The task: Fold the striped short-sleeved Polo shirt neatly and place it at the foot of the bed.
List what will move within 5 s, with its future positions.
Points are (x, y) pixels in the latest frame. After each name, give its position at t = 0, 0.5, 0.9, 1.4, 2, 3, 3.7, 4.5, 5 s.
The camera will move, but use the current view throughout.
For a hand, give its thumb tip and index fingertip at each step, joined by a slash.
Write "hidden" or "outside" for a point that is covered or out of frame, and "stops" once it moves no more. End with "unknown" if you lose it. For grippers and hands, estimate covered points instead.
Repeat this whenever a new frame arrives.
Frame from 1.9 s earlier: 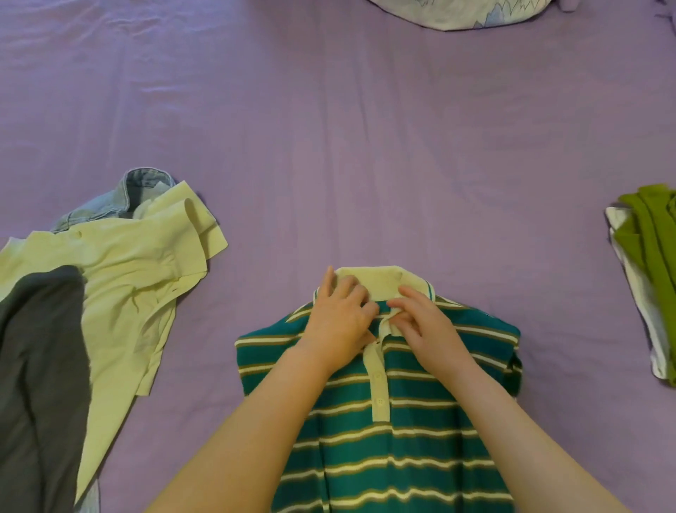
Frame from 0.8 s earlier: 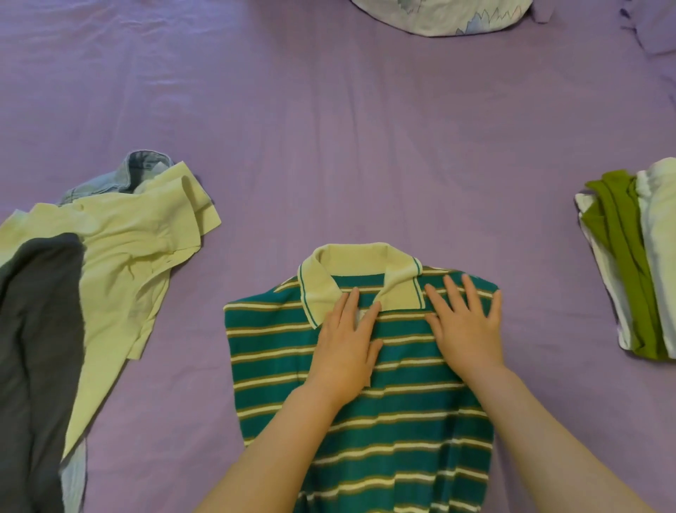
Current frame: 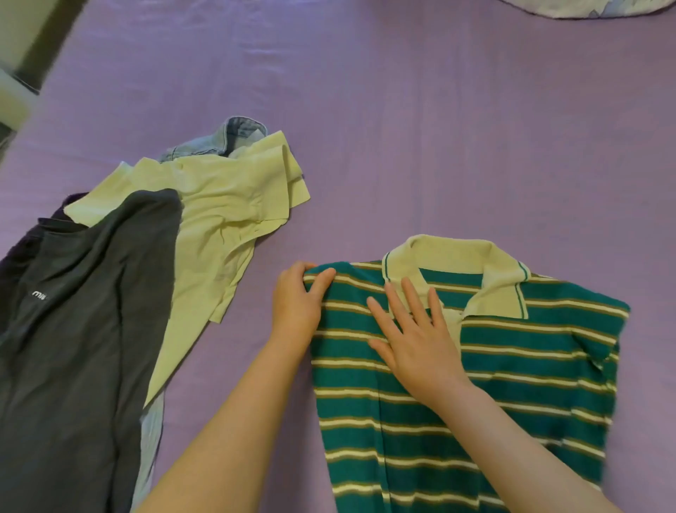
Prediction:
green striped polo shirt: (465, 397) (458, 449) (468, 492) outside outside (466, 346) (456, 357) (628, 400) (629, 376)
left hand: (331, 267)/(324, 271) (343, 330)/(303, 313) (376, 486)/(372, 475) outside outside (375, 262)/(371, 264) (335, 332)/(300, 301) (420, 294)/(463, 318) (493, 342)/(457, 301)
right hand: (369, 335)/(373, 298) (372, 379)/(378, 335) outside/(434, 507) outside outside (554, 271)/(552, 267) (495, 364)/(500, 330) (466, 332)/(474, 308) (595, 357)/(618, 334)

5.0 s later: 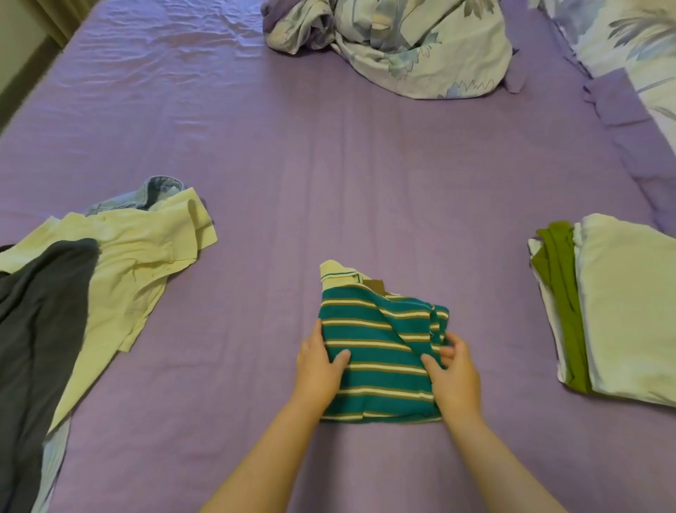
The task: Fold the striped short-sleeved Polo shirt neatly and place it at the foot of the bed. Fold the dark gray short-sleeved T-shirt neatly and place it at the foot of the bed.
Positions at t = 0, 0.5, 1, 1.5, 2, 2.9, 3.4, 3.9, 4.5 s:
green striped polo shirt: (380, 354) (389, 356) (630, 327) outside (668, 309) outside stops
left hand: (346, 347)/(324, 317) (343, 318)/(348, 326) (556, 287)/(562, 273) (648, 305)/(629, 261) (614, 332)/(599, 289) outside unknown
right hand: (423, 353)/(443, 334) (428, 335)/(434, 335) outside outside outside outside outside outside outside

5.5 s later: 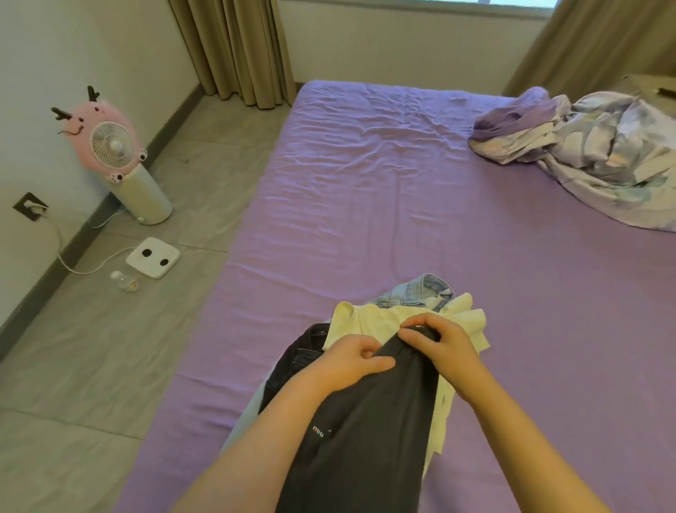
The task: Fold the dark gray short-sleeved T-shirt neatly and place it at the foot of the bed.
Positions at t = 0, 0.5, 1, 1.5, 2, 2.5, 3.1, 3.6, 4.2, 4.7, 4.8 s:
dark gray T-shirt: (364, 428) (490, 477) hidden hidden hidden hidden hidden hidden hidden hidden hidden
left hand: (396, 356)/(393, 356) (584, 377)/(597, 390) unknown
right hand: (399, 330)/(398, 326) (639, 483)/(626, 412) unknown

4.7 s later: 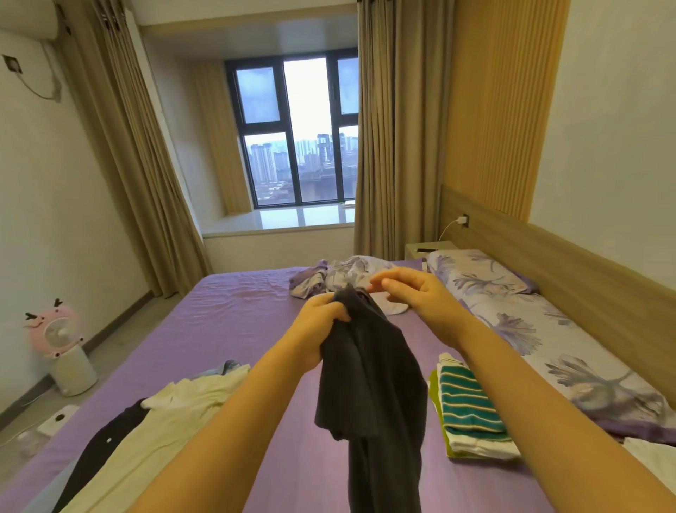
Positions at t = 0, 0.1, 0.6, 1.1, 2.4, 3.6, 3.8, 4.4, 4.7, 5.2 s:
dark gray T-shirt: (375, 397) (368, 388) (346, 373) (266, 377) (270, 399) (268, 401) (270, 404) (302, 400) (313, 407) (289, 419)
left hand: (350, 315)/(360, 304) (344, 291)/(354, 288) (257, 275)/(262, 274) (259, 257)/(271, 258) (250, 291)/(261, 305) (271, 317)/(278, 297) (255, 317)/(257, 304) (214, 340)/(214, 344) (204, 337)/(216, 330) (214, 336)/(212, 339)
right hand: (381, 282)/(367, 279) (381, 309)/(369, 285) (389, 293)/(380, 290) (352, 341)/(347, 312) (306, 296)/(294, 300) (277, 313)/(277, 305) (312, 297)/(309, 295) (363, 298)/(357, 291) (373, 311)/(365, 303) (348, 327)/(349, 333)

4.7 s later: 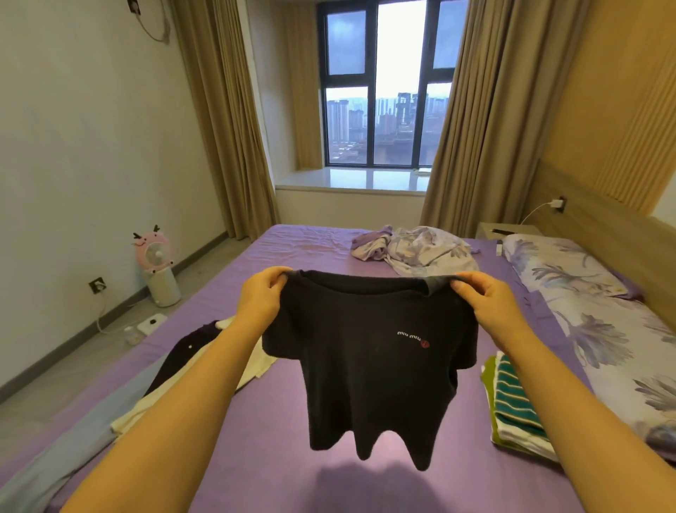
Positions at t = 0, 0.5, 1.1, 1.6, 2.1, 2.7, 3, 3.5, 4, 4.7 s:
dark gray T-shirt: (375, 360) (347, 364) (345, 405) (356, 384) (362, 390) (366, 377) (366, 381) stops
left hand: (282, 274)/(294, 270) (288, 276)/(286, 279) (310, 354)/(313, 358) (324, 339)/(329, 339) (379, 358)/(385, 354) (402, 364)/(401, 363) (395, 361)/(400, 367) (412, 371)/(417, 368) (393, 388)/(394, 372) (314, 354)/(310, 352)
right hand: (453, 280)/(445, 271) (419, 292)/(419, 299) (395, 374)/(396, 378) (402, 353)/(402, 356) (411, 369)/(423, 367) (404, 381)/(398, 366) (405, 376)/(407, 369) (439, 369)/(438, 367) (422, 389)/(423, 382) (330, 355)/(329, 350)

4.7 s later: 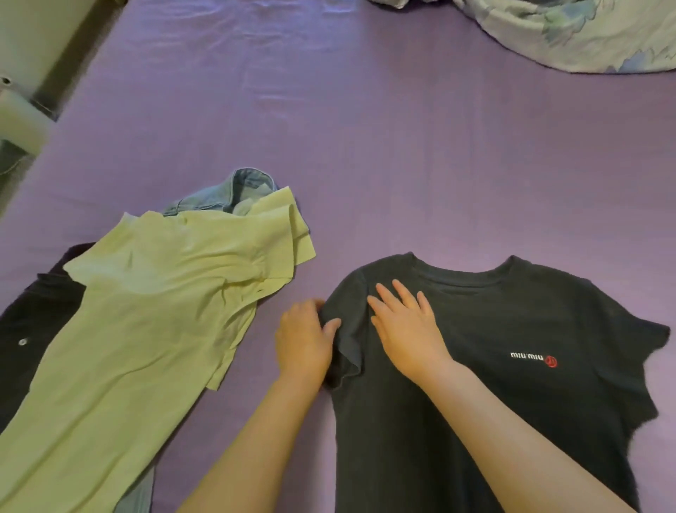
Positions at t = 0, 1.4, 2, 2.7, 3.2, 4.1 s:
dark gray T-shirt: (481, 397) (486, 421) (467, 400) (473, 420) (478, 480) outside
left hand: (334, 313)/(322, 303) (400, 332)/(381, 299) (605, 363)/(590, 342) (519, 340)/(522, 342) (456, 459)/(443, 425) outside
right hand: (374, 312)/(367, 289) (448, 392)/(450, 345) (611, 358)/(644, 350) (567, 370)/(551, 327) (537, 486)/(513, 432) outside

